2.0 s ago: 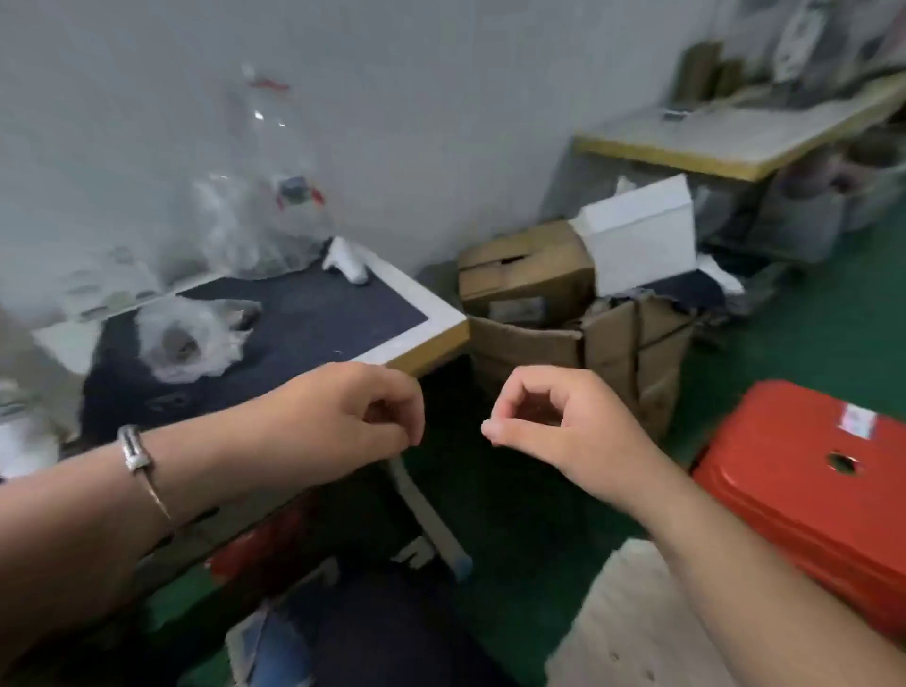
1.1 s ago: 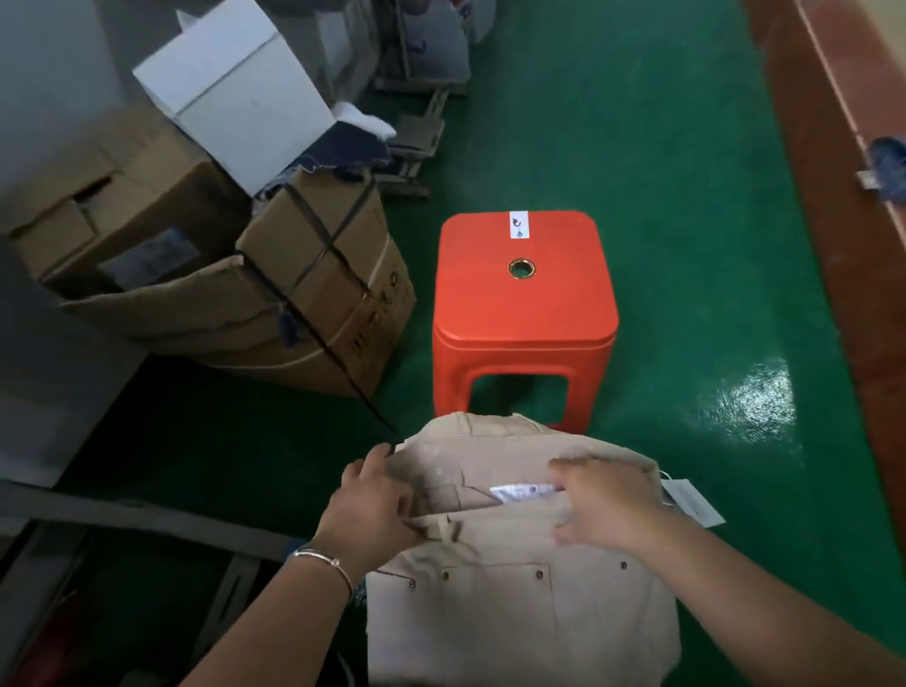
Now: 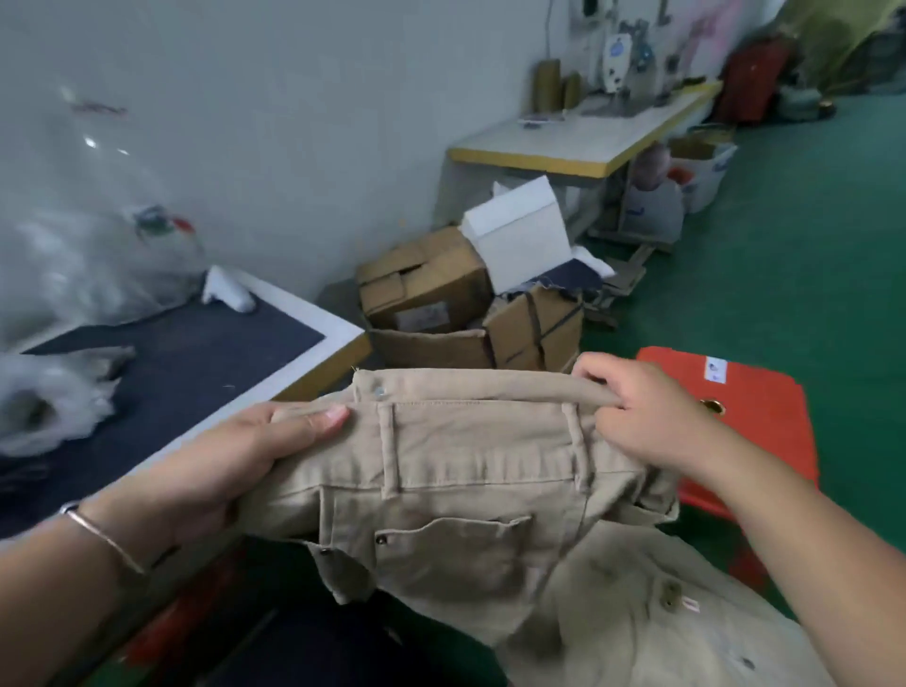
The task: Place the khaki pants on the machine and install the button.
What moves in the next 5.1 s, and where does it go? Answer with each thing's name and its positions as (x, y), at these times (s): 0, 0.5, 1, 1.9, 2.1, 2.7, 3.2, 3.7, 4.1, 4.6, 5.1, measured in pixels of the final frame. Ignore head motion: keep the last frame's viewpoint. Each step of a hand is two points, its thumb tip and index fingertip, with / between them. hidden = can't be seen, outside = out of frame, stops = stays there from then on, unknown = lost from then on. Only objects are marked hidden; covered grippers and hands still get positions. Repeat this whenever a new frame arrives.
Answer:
khaki pants: (460, 489) outside outside outside outside outside outside outside outside outside outside
left hand: (357, 432)/(374, 431) outside outside outside outside outside outside outside outside outside outside
right hand: (602, 416)/(589, 407) outside/(6, 575) outside (63, 409)/(86, 405) (75, 410)/(78, 409) (59, 401)/(73, 403) (86, 393)/(85, 383) (67, 405)/(63, 411) (19, 435)/outside outside outside

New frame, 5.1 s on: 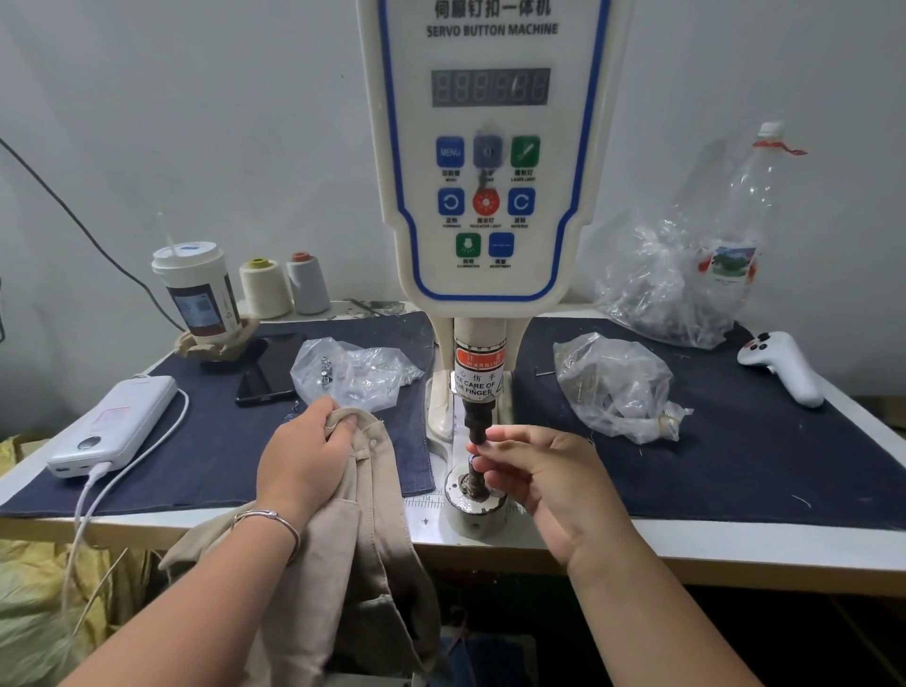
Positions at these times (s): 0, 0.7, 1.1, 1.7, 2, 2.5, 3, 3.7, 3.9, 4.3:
khaki pants: (344, 564) (346, 562) (334, 572) (337, 554) (344, 553) (342, 551) (345, 549) (339, 583) (331, 563) (343, 556)
left hand: (342, 414)/(338, 434) (341, 412)/(337, 430) (331, 415)/(324, 437) (327, 417)/(325, 433) (328, 418)/(322, 434) (328, 419)/(318, 436) (328, 422)/(319, 436) (337, 414)/(327, 439) (338, 413)/(338, 433) (338, 413)/(344, 427)
right hand: (476, 449)/(479, 432) (501, 452)/(497, 426) (331, 405)/(315, 396) (324, 386)/(325, 381) (328, 379)/(317, 382) (332, 381)/(320, 380) (329, 377)/(318, 385) (344, 391)/(348, 394) (372, 487)/(381, 492) (615, 449)/(620, 452)

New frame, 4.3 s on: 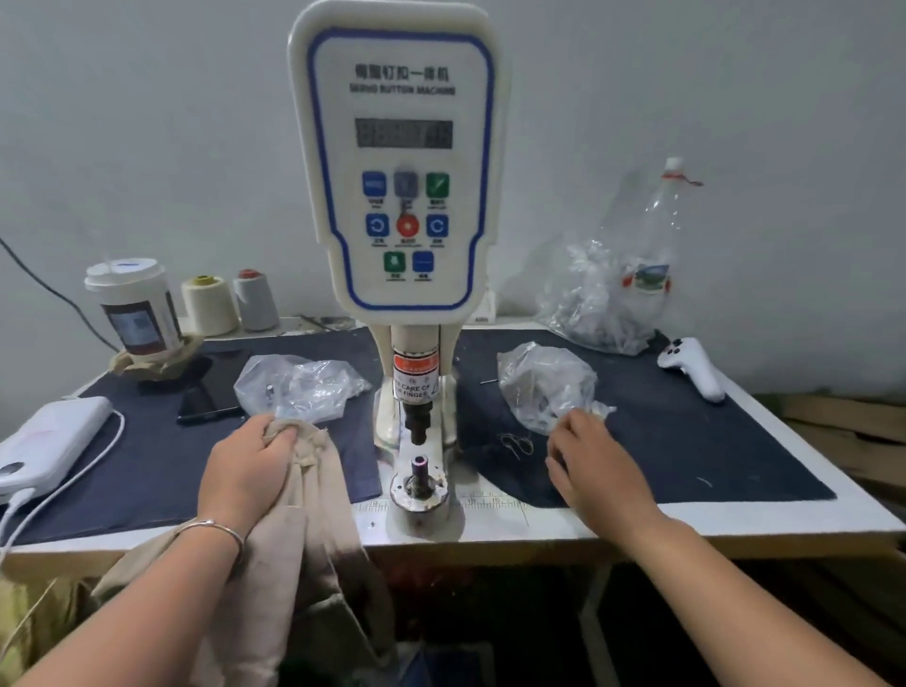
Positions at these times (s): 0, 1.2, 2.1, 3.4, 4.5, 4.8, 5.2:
khaki pants: (290, 567) (286, 572) (290, 567) (267, 587) (386, 666) (363, 681) outside
left hand: (285, 426)/(291, 439) (283, 426)/(281, 448) (281, 427)/(281, 448) (299, 431)/(288, 452) (469, 474)/(468, 461) (380, 474)/(383, 465) (458, 668)/(477, 654)
right hand: (546, 445)/(552, 448) (541, 468)/(537, 470) (520, 445)/(519, 448) (459, 470)/(457, 472) (476, 622)/(498, 522) (486, 568)/(461, 573) (451, 509)/(447, 541)

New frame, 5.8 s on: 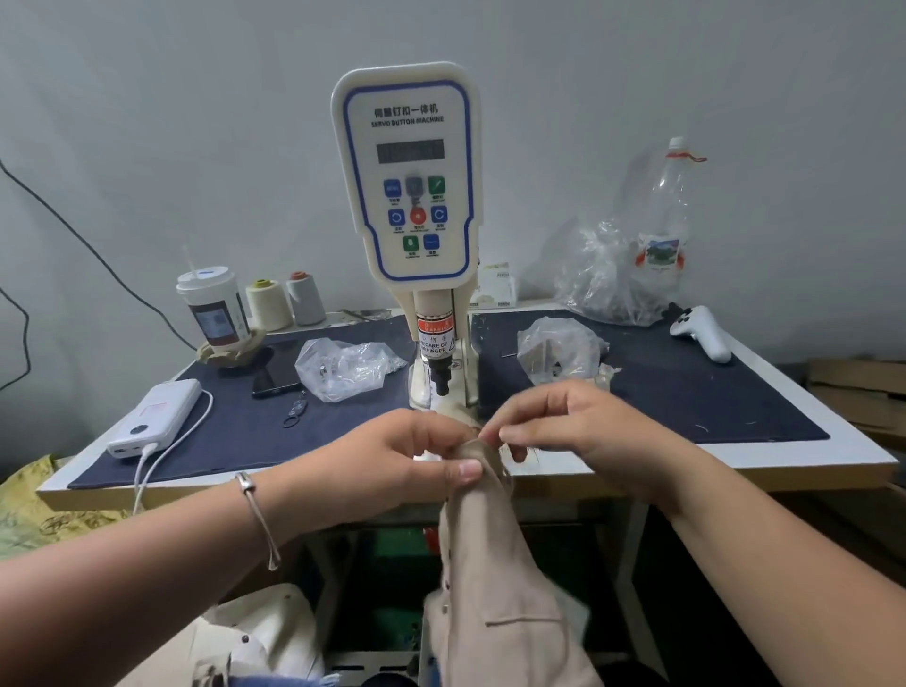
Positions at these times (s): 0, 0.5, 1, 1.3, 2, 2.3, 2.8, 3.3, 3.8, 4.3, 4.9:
khaki pants: (498, 581) (481, 530) (478, 517) (454, 490) (467, 500) (467, 504) (468, 501) (469, 501) (457, 518) (414, 557) (386, 569)
small metal button cap: hidden hidden hidden hidden hidden hidden hidden (444, 408) (443, 432) (429, 426) (297, 455)
left hand: (484, 467)/(477, 486) (435, 453)/(425, 472) (448, 480)/(458, 490) (421, 411)/(411, 420) (418, 419)/(412, 427) (417, 419)/(412, 428) (415, 421)/(413, 426) (415, 421)/(414, 425) (407, 437)/(404, 440) (392, 413)/(394, 416) (264, 452)/(253, 449)
right hand: (498, 441)/(480, 441) (499, 444)/(502, 449) (482, 462)/(489, 471) (467, 402)/(475, 413) (477, 411)/(487, 419) (478, 410)/(487, 417) (478, 413)/(482, 421) (479, 412)/(484, 420) (503, 448)/(487, 436) (497, 576)/(457, 541) (483, 446)/(478, 458)

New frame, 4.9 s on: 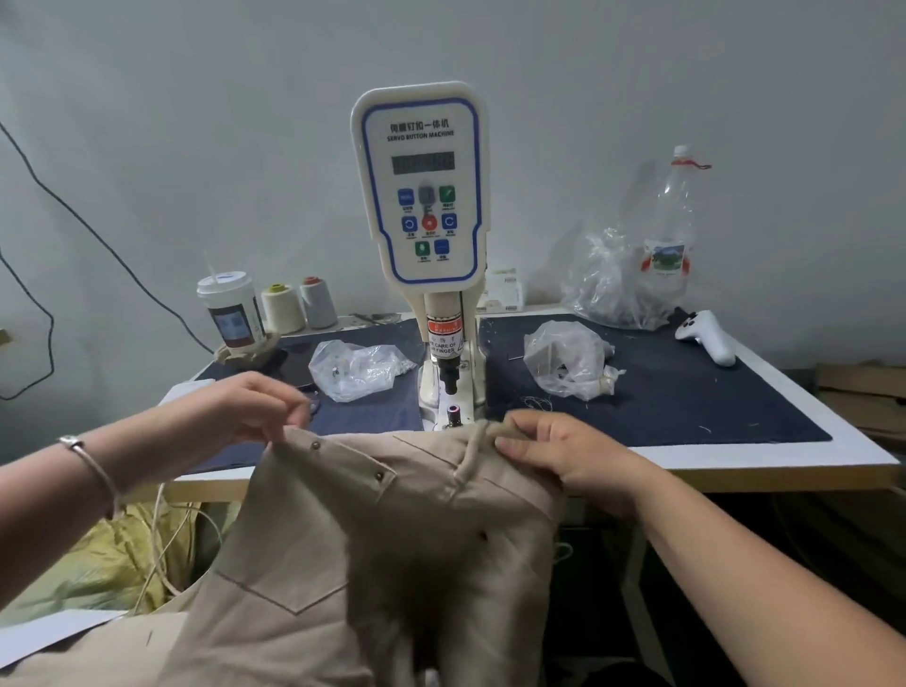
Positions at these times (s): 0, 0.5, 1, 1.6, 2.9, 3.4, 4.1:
khaki pants: (396, 552) (466, 528) (419, 518) (343, 500) (354, 469) (355, 473) (352, 486)
left hand: (284, 441)/(273, 440) (412, 474)/(421, 464) (376, 469)/(415, 461) (324, 420)/(338, 422) (364, 412)/(358, 417) stops
right hand: (488, 441)/(483, 451) (427, 442)/(438, 427) (458, 415)/(449, 415) (600, 373)/(582, 367) (570, 368)/(565, 371) (569, 361)/(567, 372) (468, 398)/(468, 398)

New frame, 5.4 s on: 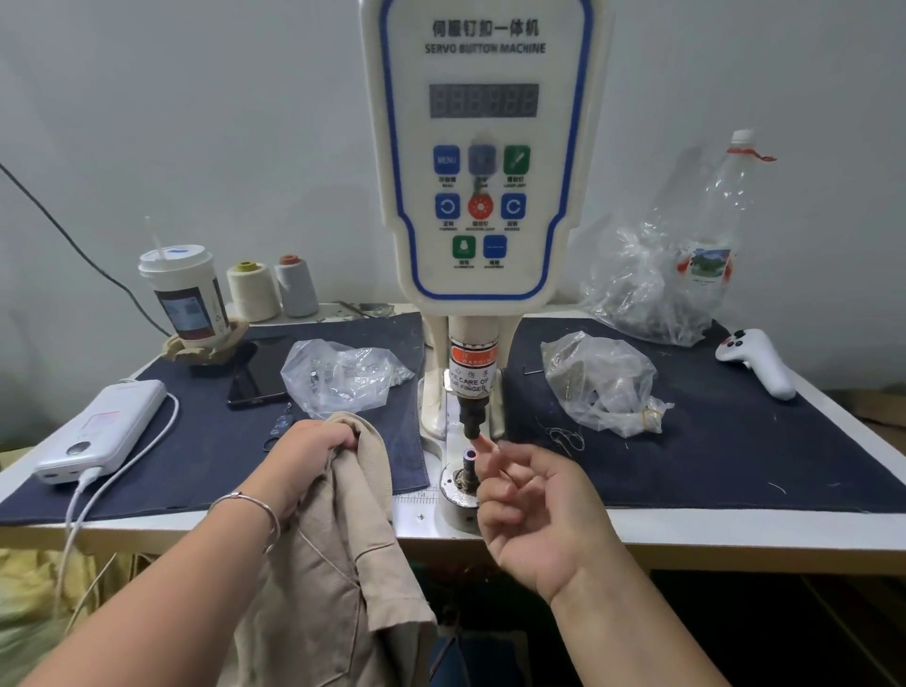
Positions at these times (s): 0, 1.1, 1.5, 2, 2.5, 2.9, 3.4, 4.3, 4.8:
khaki pants: (337, 567) (350, 557) (349, 557) (349, 561) (360, 568) (349, 573) (360, 595) (344, 588) (342, 592)
left hand: (353, 441)/(347, 447) (361, 437)/(361, 445) (356, 436)/(355, 448) (357, 431)/(357, 451) (363, 433)/(353, 455) (361, 438)/(356, 451) (355, 416)/(372, 423) (366, 444)/(359, 455) (366, 445)/(355, 453)
right hand: (486, 457)/(466, 452) (332, 376)/(336, 357) (327, 383)/(330, 360) (334, 381)/(330, 367) (333, 375)/(331, 363) (341, 345)/(347, 337) (325, 424)/(321, 427) (479, 448)/(485, 445) (472, 449)/(481, 447)

